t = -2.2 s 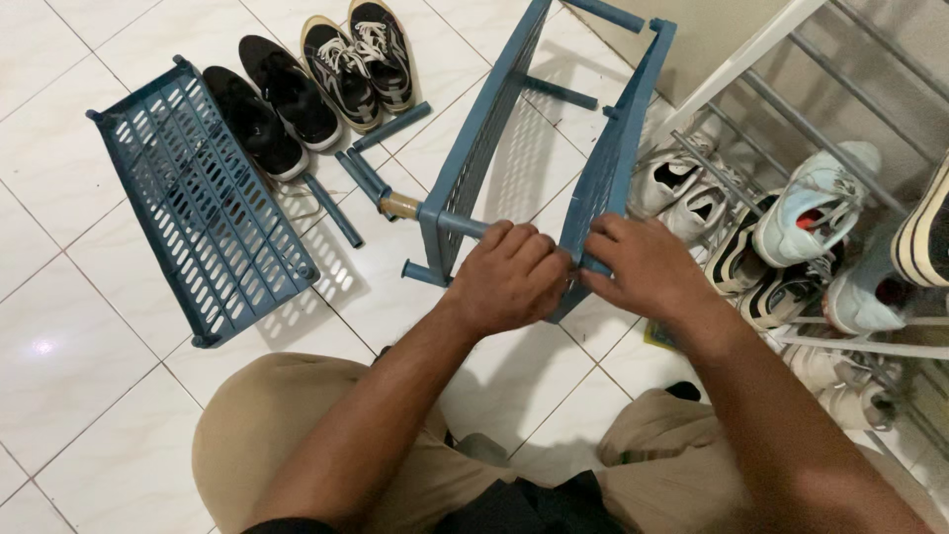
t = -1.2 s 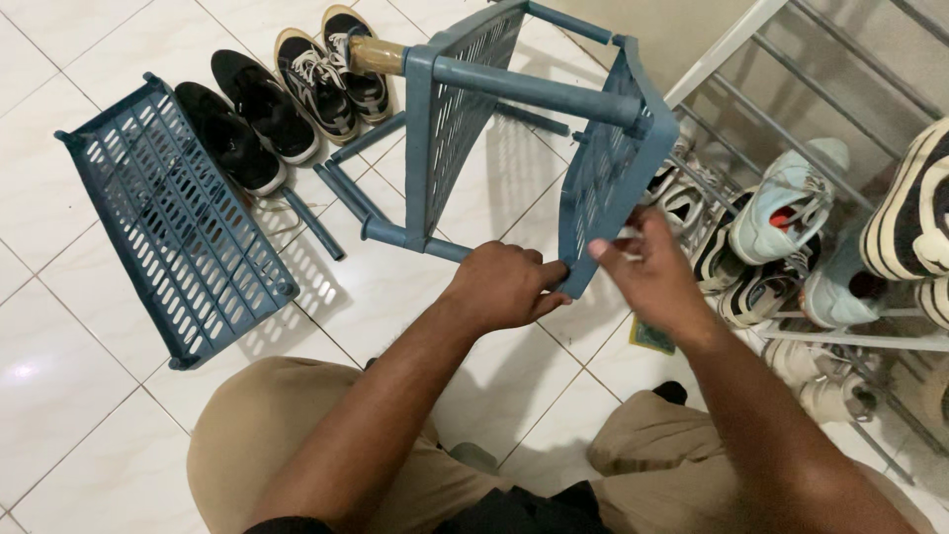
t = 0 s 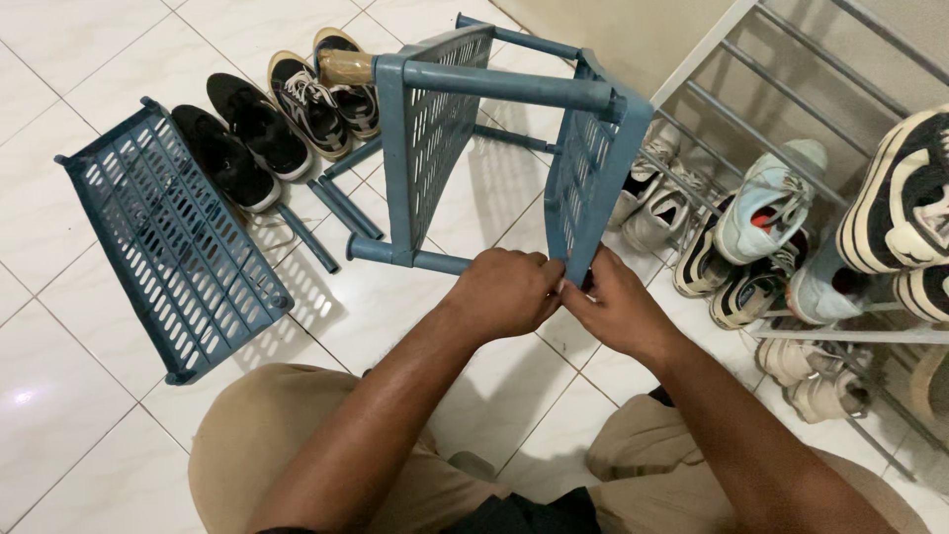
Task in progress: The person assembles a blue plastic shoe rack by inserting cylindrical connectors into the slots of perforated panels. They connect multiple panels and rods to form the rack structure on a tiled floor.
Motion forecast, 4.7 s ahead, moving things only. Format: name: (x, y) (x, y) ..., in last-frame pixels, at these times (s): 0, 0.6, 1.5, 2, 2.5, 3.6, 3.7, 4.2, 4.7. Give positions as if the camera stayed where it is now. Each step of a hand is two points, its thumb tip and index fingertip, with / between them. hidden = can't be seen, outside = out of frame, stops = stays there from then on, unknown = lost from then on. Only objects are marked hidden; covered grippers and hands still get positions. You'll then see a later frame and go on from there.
blue perforated shelf panel: (590, 175) (586, 175) (605, 151) (606, 145) (608, 149) (610, 153) (615, 155) (614, 161) (631, 161)
blue perforated panel with feet: (433, 141) (423, 146) (424, 112) (424, 112) (427, 112) (420, 116) (422, 113) (411, 134) (416, 153)
blue plastic rod: (512, 138) (502, 143) (499, 167) (496, 170) (501, 172) (486, 189) (485, 198) (486, 209) hidden
blue plastic rod: (452, 266) (446, 273) (446, 247) (438, 241) (436, 241) (444, 250) (451, 252) (439, 268) (442, 255)
left hand: (557, 292)/(543, 282) (561, 298)/(549, 287) (549, 286)/(531, 272) (561, 291)/(538, 263) (560, 293)/(535, 271) (585, 301)/(546, 272) (594, 307)/(555, 274) (595, 318)/(553, 294) (619, 325)/(568, 272)
right hand: (562, 285)/(565, 254) (563, 288)/(566, 254) (570, 298)/(567, 249) (574, 289)/(571, 251) (567, 287)/(578, 261) (572, 299)/(597, 270) (577, 305)/(601, 268) (577, 312)/(610, 282) (588, 305)/(611, 251)

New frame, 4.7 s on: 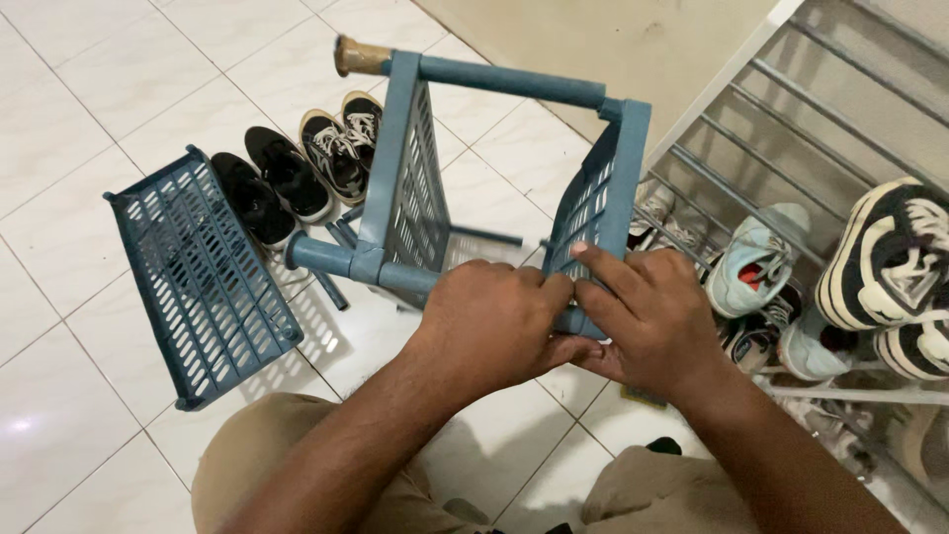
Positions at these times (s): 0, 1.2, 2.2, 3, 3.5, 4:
blue perforated shelf panel: (596, 208) (604, 247) (632, 275) (650, 255) (666, 229) (689, 208)
blue perforated panel with feet: (408, 193) (403, 237) (428, 267) (452, 222) (440, 188) (453, 182)
blue plastic rod: (426, 283) (417, 306) (530, 293) (556, 196) (522, 181) (542, 193)
left hand: (585, 357)/(541, 305) (554, 371)/(528, 336) (441, 339)/(420, 203) (470, 247)/(477, 142) (446, 219)/(437, 104) (586, 199)/(536, 160)
right hand: (558, 337)/(579, 287) (578, 353)/(598, 332) (613, 308)/(641, 267) (670, 300)/(695, 271) (684, 307)/(709, 299) (681, 333)/(706, 335)

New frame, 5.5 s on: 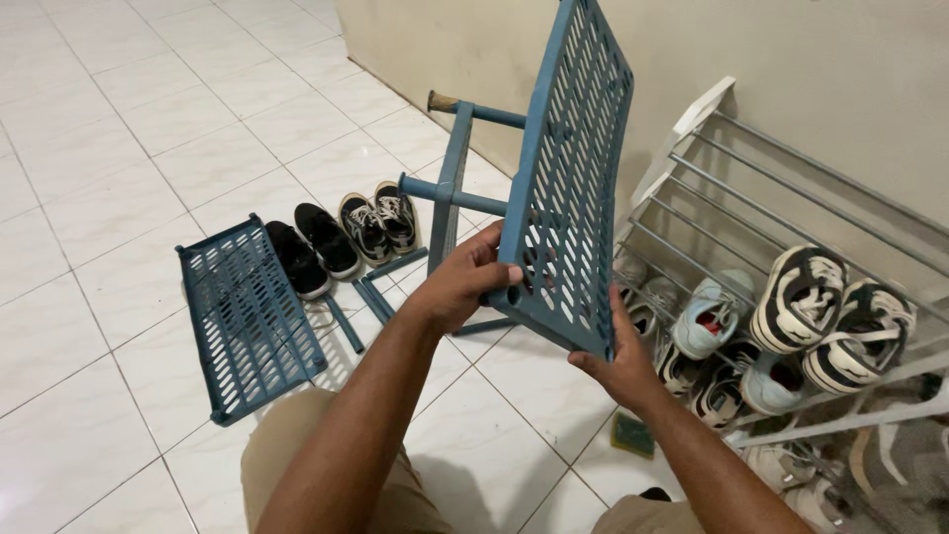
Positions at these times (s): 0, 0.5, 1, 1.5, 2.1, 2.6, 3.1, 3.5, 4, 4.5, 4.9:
blue perforated shelf panel: (574, 178) (491, 148) (456, 149) (513, 151) (467, 148) (286, 196) (259, 275) (267, 290) (266, 283) (254, 287) (231, 296)
left hand: (520, 276)/(536, 222) (415, 280)/(415, 229) (374, 283)/(376, 232) (425, 274)/(425, 231) (398, 242)/(381, 206) (236, 285)/(241, 270) (244, 355)/(251, 354) (247, 362)/(253, 361) (248, 358)/(238, 366) (243, 357)/(221, 359) (300, 310)/(278, 296)
right hand: (574, 357)/(614, 289) (510, 347)/(539, 252) (483, 337)/(499, 243) (524, 343)/(551, 254) (491, 319)/(511, 224) (353, 323)/(343, 256) (333, 362)/(323, 320) (336, 358)/(323, 329) (350, 350)/(336, 328) (381, 362)/(372, 335) (491, 380)/(496, 371)

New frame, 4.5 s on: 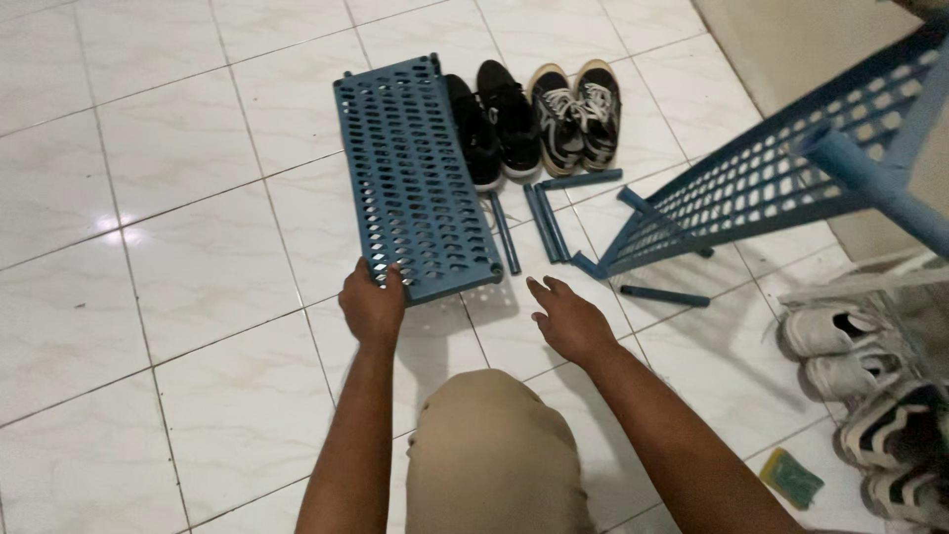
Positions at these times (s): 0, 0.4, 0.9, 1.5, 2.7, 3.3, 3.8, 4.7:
blue perforated shelf panel: (412, 178) (382, 192) stops
blue perforated panel with feet: (764, 171) (764, 171) (764, 171) (764, 171) (764, 171) (770, 147) (863, 225) outside
blue plastic rod: (664, 297) (664, 297) (664, 297) (641, 292) (480, 233) stops
blue plastic rod: (922, 223) (922, 223) (922, 223) (922, 223) (922, 223) (922, 223) outside (892, 435)
left hand: (394, 264)/(369, 257) (485, 248)/(460, 217) (639, 259)/(614, 223) (591, 233)/(580, 208) (564, 221)/(552, 199) (718, 252)/(705, 213) (777, 334)/(777, 293) (900, 366)/(886, 323)
right hand: (538, 318)/(532, 280) (641, 369)/(646, 358) (624, 344)/(622, 322) (630, 330)/(627, 324) (549, 333)/(544, 313) (685, 398)/(686, 374) outside (887, 458)/(881, 469)

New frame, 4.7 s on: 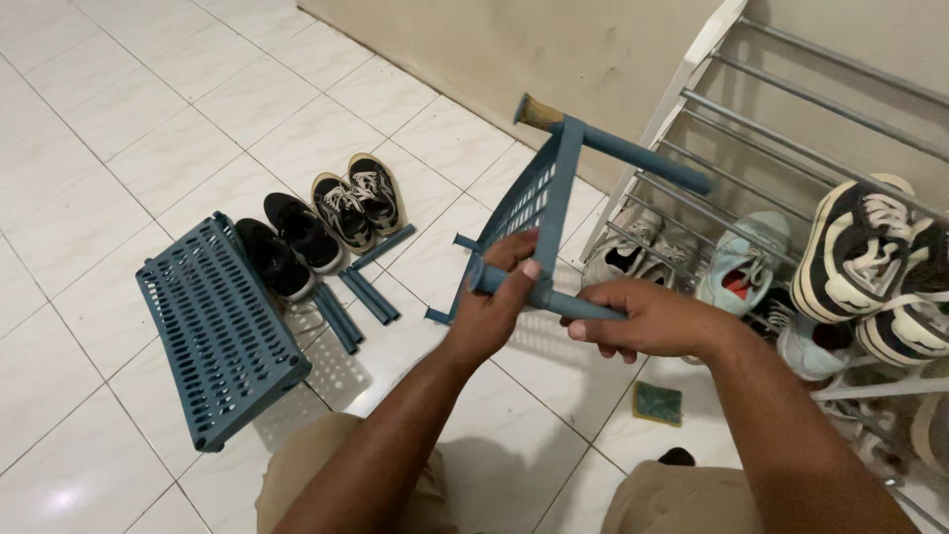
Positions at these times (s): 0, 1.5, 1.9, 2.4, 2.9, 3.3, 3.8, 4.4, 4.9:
blue perforated panel with feet: (526, 208) (535, 201) (528, 198) (535, 194) (525, 194) (522, 197) (521, 196) (513, 192) (522, 205)
blue plastic rod: (596, 311) (586, 305) (576, 300) (573, 296) (578, 295) (595, 303) (587, 301) (575, 287) (624, 297)
left hand: (532, 266)/(537, 240) (515, 227)/(500, 264) (508, 224)/(498, 260) (506, 226)/(498, 263) (515, 229)/(500, 259) (534, 250)/(502, 265) (530, 245)/(501, 273) (523, 237)/(494, 275) (520, 269)/(506, 265)
right hand: (571, 330)/(591, 339) (539, 317)/(557, 308) (540, 314)/(567, 298) (549, 306)/(574, 288) (544, 309)/(572, 293) (554, 310)/(587, 322) (548, 315)/(581, 307) (543, 301)/(582, 285) (588, 305)/(629, 328)

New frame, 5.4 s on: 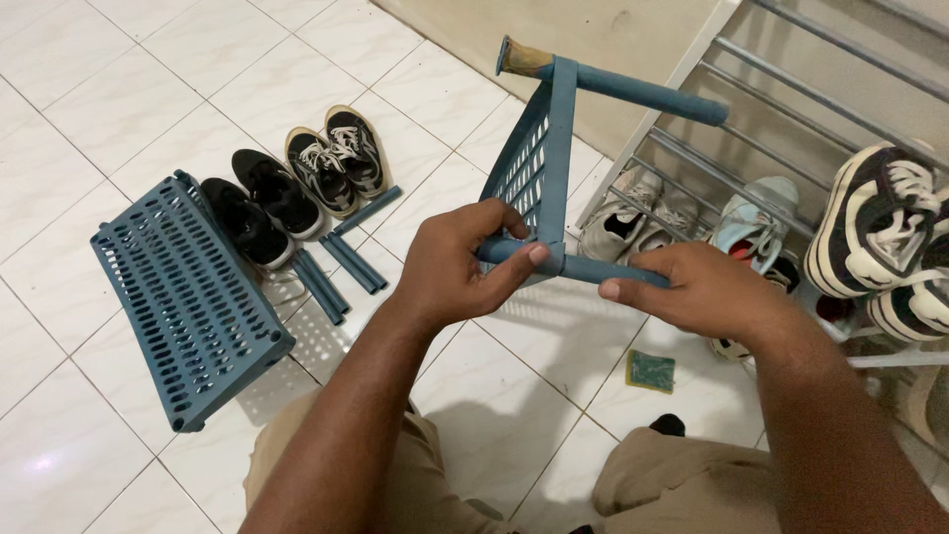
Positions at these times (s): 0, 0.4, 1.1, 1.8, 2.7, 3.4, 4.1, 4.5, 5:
blue perforated panel with feet: (534, 166) (524, 168) (514, 172) (502, 179) (500, 180) (495, 179) (500, 180) (504, 186) (504, 186)
blue plastic rod: (635, 277) (622, 271) (625, 262) (613, 249) (616, 246) (618, 240) (624, 291) (509, 350) (425, 348)
left hand: (534, 252)/(511, 249) (508, 199)/(493, 236) (499, 193)/(486, 236) (476, 179)/(471, 227) (476, 180)/(473, 224) (474, 180)/(466, 225) (502, 217)/(492, 204) (387, 173)/(403, 175) (316, 177)/(326, 180)
right hand: (598, 291)/(636, 311) (582, 291)/(626, 301) (612, 275)/(651, 291) (659, 241)/(659, 265) (678, 230)/(681, 267) (669, 259)/(669, 238) (673, 284)/(667, 266) (542, 352)/(550, 337) (440, 364)/(454, 359)

